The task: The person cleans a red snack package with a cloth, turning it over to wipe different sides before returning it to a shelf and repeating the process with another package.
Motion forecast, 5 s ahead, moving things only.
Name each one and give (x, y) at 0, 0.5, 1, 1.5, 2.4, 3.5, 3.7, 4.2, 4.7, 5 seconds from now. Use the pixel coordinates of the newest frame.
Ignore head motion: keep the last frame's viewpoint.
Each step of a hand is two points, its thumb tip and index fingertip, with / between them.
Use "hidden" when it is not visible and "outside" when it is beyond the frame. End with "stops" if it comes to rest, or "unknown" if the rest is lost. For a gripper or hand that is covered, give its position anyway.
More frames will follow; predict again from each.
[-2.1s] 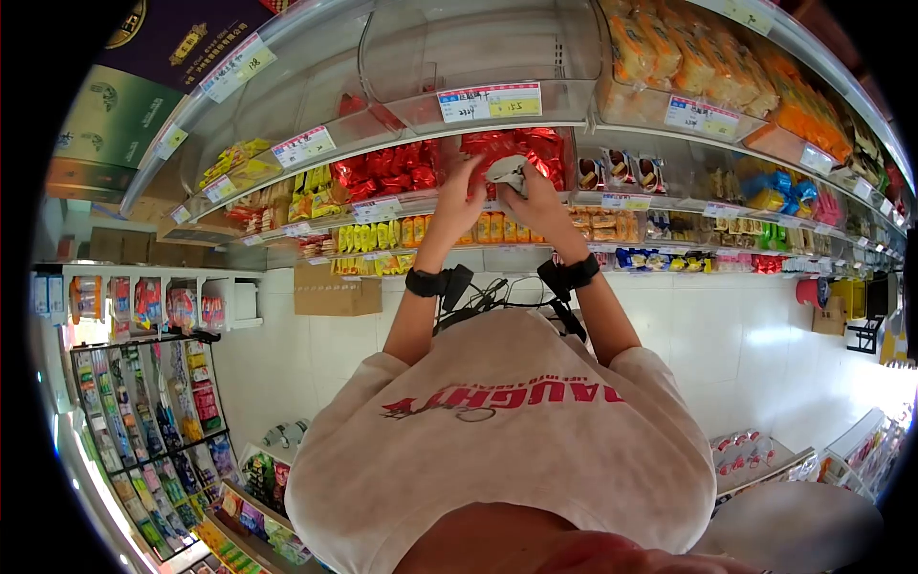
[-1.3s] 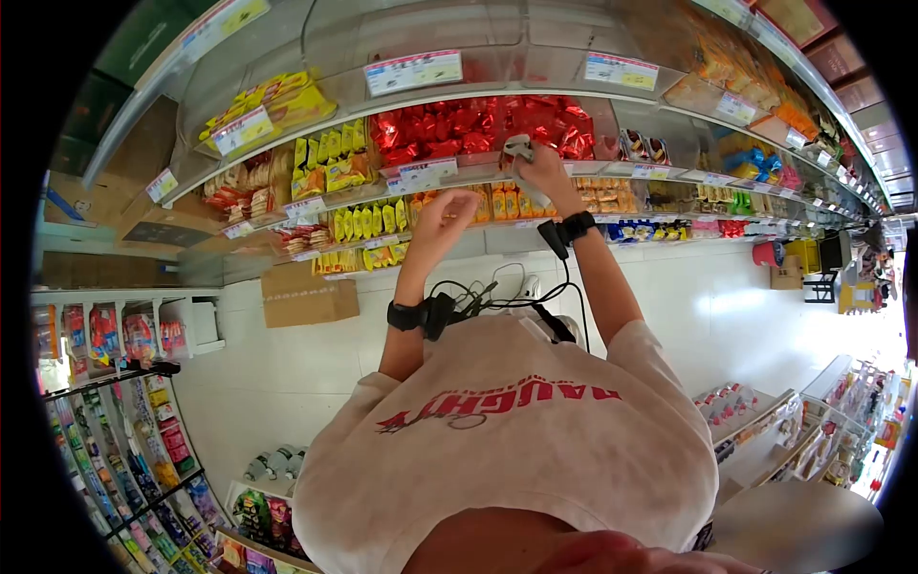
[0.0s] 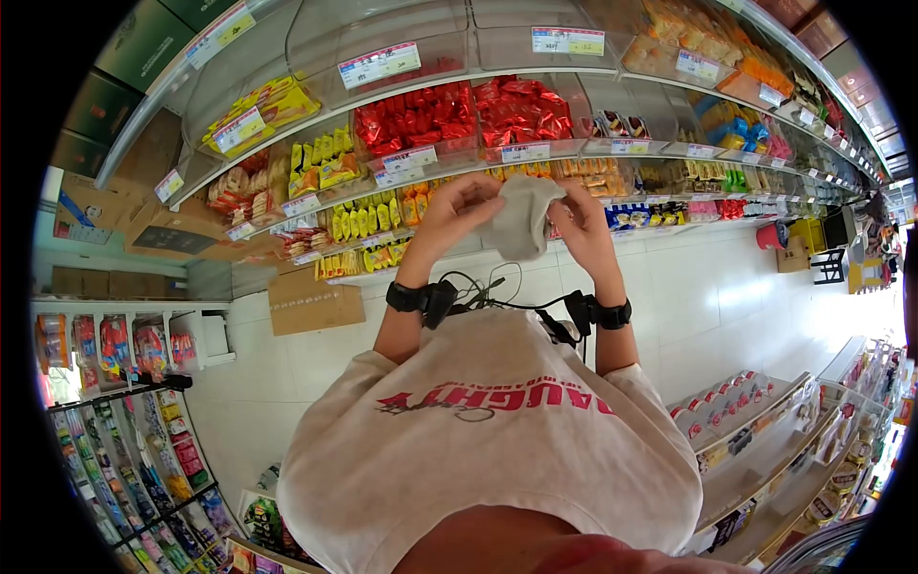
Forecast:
grey cleaning cloth: (522, 214) (525, 212) (494, 188) (533, 206) (512, 204) (543, 204) (544, 212) (480, 141) (451, 112) (488, 108)
left hand: (501, 204)/(504, 194) (499, 197)/(501, 179) (451, 171)/(454, 157) (480, 196)/(468, 180) (515, 198)/(509, 193) (523, 192)/(530, 175) (528, 192)/(533, 183) (446, 120)/(437, 110) (438, 98)/(437, 89) (445, 112)/(448, 111)
right hand: (546, 206)/(545, 189) (547, 218)/(551, 202) (547, 212)/(554, 197) (584, 188)/(591, 180) (537, 205)/(564, 152) (566, 194)/(573, 175) (558, 208)/(549, 195) (492, 135)/(490, 126) (450, 110)/(452, 103) (493, 106)/(489, 101)

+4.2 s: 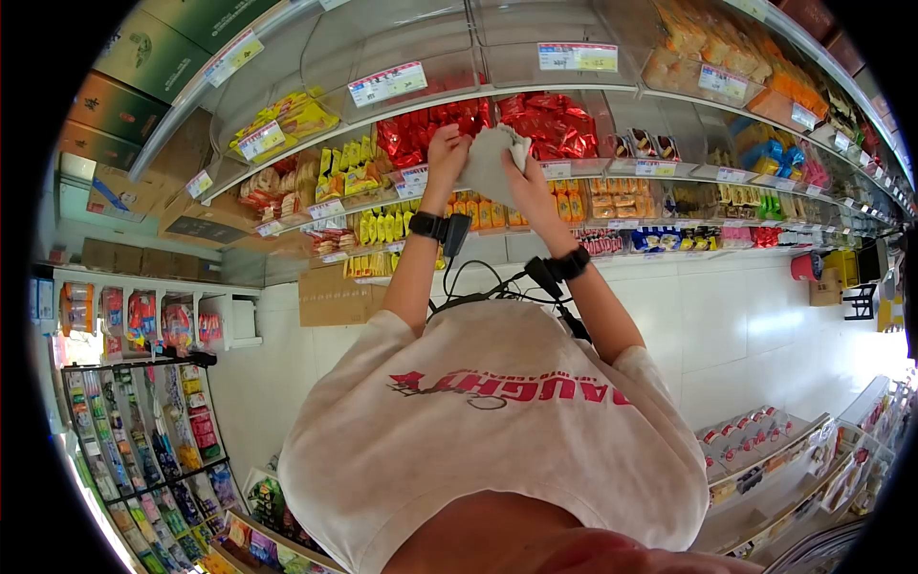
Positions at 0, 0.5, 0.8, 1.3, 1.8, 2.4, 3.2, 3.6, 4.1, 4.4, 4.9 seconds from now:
grey cleaning cloth: (492, 159) (465, 128) (497, 127) (553, 156) (587, 206) (521, 193) (478, 177) (490, 193) (490, 192) (488, 189) (463, 202)
red foil snack package: hidden hidden (463, 146) (510, 161) (503, 183) (495, 213) (453, 218) (451, 209) (462, 213) (459, 203) (425, 201)
left hand: (466, 135)/(458, 124) (460, 112)/(459, 102) (458, 129)/(463, 127) (501, 132)/(499, 148) (559, 200)/(552, 206) (479, 194)/(474, 195) (429, 209)/(443, 182) (439, 197)/(439, 179) (454, 206)/(450, 198) (447, 191)/(452, 185) (412, 190)/(415, 164)
right hand: (503, 155)/(504, 145) (464, 127)/(468, 119) (501, 125)/(500, 120) (569, 150)/(556, 153) (578, 205)/(576, 198) (511, 205)/(510, 190) (481, 182)/(468, 173) (468, 197)/(469, 202) (478, 191)/(473, 203) (483, 204)/(487, 182) (452, 204)/(454, 185)

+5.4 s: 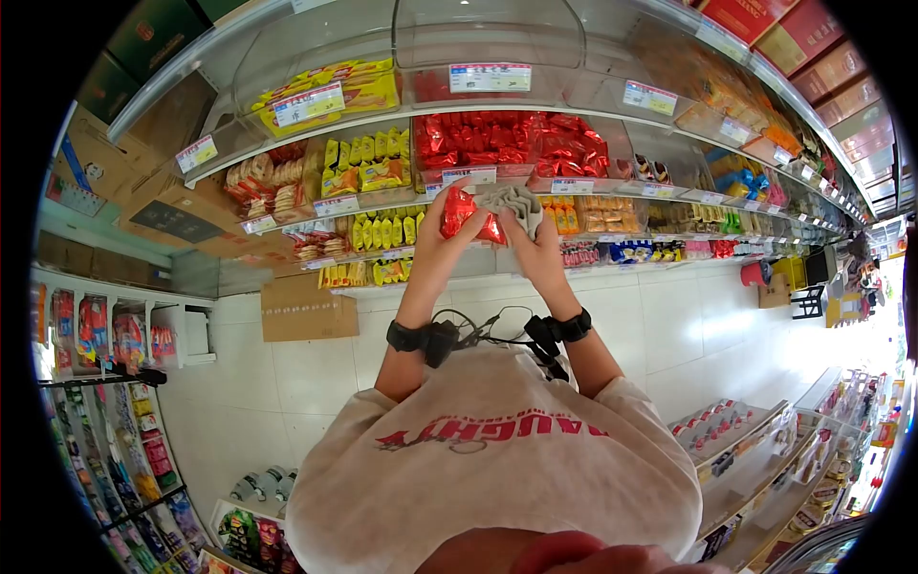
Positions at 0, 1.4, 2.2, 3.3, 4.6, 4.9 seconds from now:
grey cleaning cloth: (515, 205) (621, 162) (577, 159) (469, 129) (593, 177) (592, 175)
red foil snack package: (470, 217) (590, 167) hidden hidden hidden hidden
red foil snack package: hidden hidden hidden (444, 141) (558, 191) (553, 180)
left hand: (481, 210)/(472, 186) (604, 181)/(599, 172) (590, 163)/(588, 157) (450, 161)/(445, 132) (559, 179)/(559, 171) (555, 185)/(555, 170)
right hand: (506, 212)/(503, 205) (618, 166)/(619, 154) (577, 158)/(579, 155) (451, 126)/(459, 123) (587, 165)/(578, 153) (577, 167)/(569, 160)

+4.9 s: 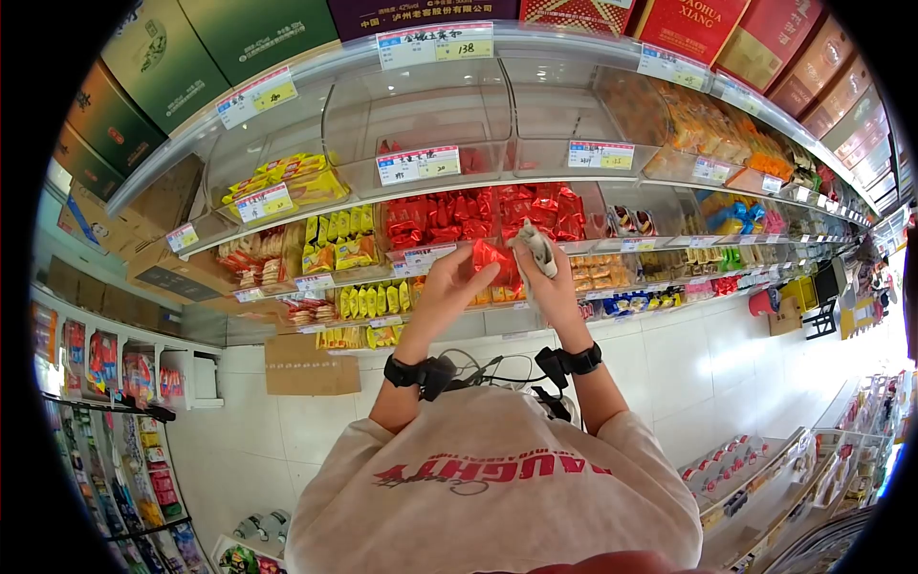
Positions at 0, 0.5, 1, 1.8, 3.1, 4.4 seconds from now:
grey cleaning cloth: (536, 254) (506, 256) (539, 244) (597, 260) (614, 303) (445, 312)
red foil snack package: (493, 264) (482, 270) (506, 272) (546, 265) (586, 315) (409, 324)
left hand: (494, 271)/(496, 253) (499, 275)/(491, 259) (496, 269)/(491, 254) (545, 282)/(539, 253) (592, 311)/(575, 284) (415, 319)/(408, 307)
right hand: (518, 248)/(514, 239) (497, 260)/(507, 236) (525, 245)/(519, 249) (586, 256)/(584, 248) (605, 288)/(596, 285) (435, 306)/(439, 292)

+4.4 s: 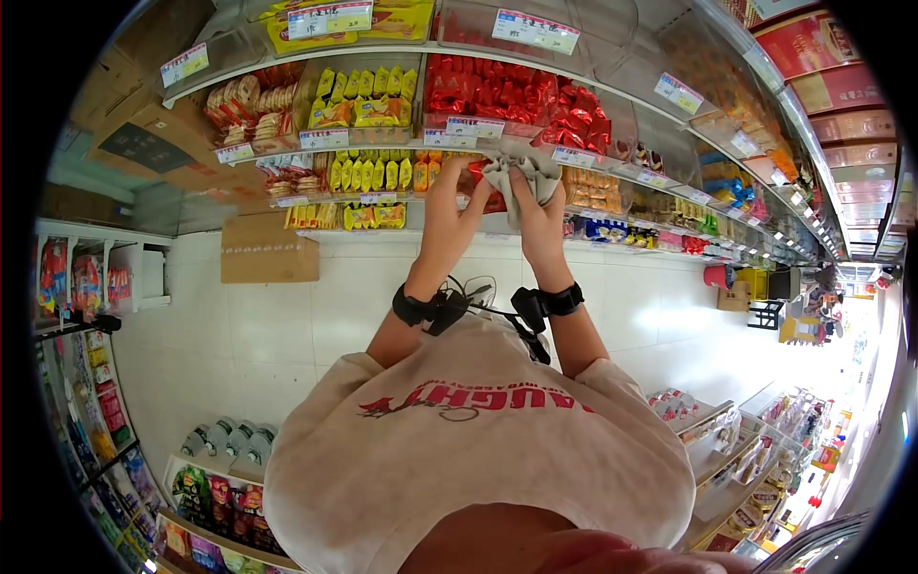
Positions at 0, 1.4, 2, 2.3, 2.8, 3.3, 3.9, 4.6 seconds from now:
grey cleaning cloth: (522, 179) (656, 253) (624, 227) (618, 196) (630, 180) (631, 140) (590, 124) (490, 89)
red foil snack package: (479, 184) (651, 229) (608, 203) (576, 189) (601, 176) (597, 117) hidden hidden
left hand: (491, 179)/(482, 166) (653, 233)/(648, 229) (601, 196)/(602, 202) (562, 174)/(565, 186) (600, 157)/(594, 155) (602, 132)/(594, 112) (611, 129)/(608, 132) (467, 101)/(463, 70)
right hand: (517, 170)/(517, 159) (657, 246)/(646, 244) (625, 214)/(617, 212) (618, 186)/(608, 185) (623, 175)/(616, 172) (628, 148)/(636, 137) (589, 129)/(590, 125) (490, 76)/(482, 89)

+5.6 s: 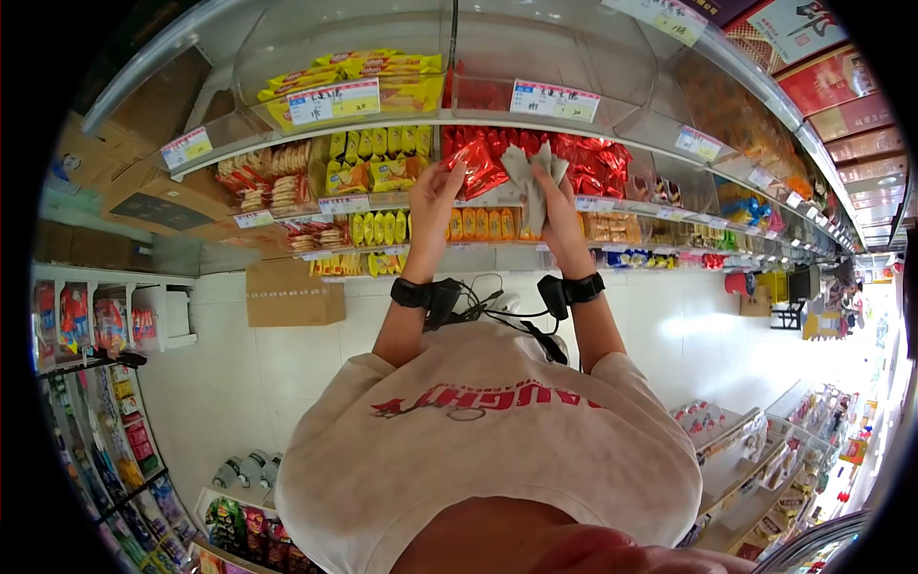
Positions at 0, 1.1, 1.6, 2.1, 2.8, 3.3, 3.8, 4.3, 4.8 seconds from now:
grey cleaning cloth: (534, 177) (645, 237) (644, 255) (640, 246) (610, 262) (617, 257) (567, 283) (551, 290) (534, 288)
red foil snack package: (476, 166) (614, 231) (626, 281) (614, 261) (586, 259) (579, 277) (539, 256) (513, 280) (486, 300)
left hand: (463, 167)/(462, 166) (613, 219)/(606, 213) (633, 272)/(627, 264) (610, 273)/(615, 256) (591, 263)/(578, 247) (577, 274)/(570, 260) (528, 247)/(553, 236) (505, 277)/(509, 270) (474, 301)/(481, 298)
right hand: (539, 167)/(535, 158) (643, 244)/(629, 237) (640, 252)/(628, 250) (625, 254)/(615, 242) (613, 261)/(593, 248) (603, 265)/(606, 242) (551, 310)/(575, 262) (533, 298)/(524, 290) (528, 286)/(517, 283)

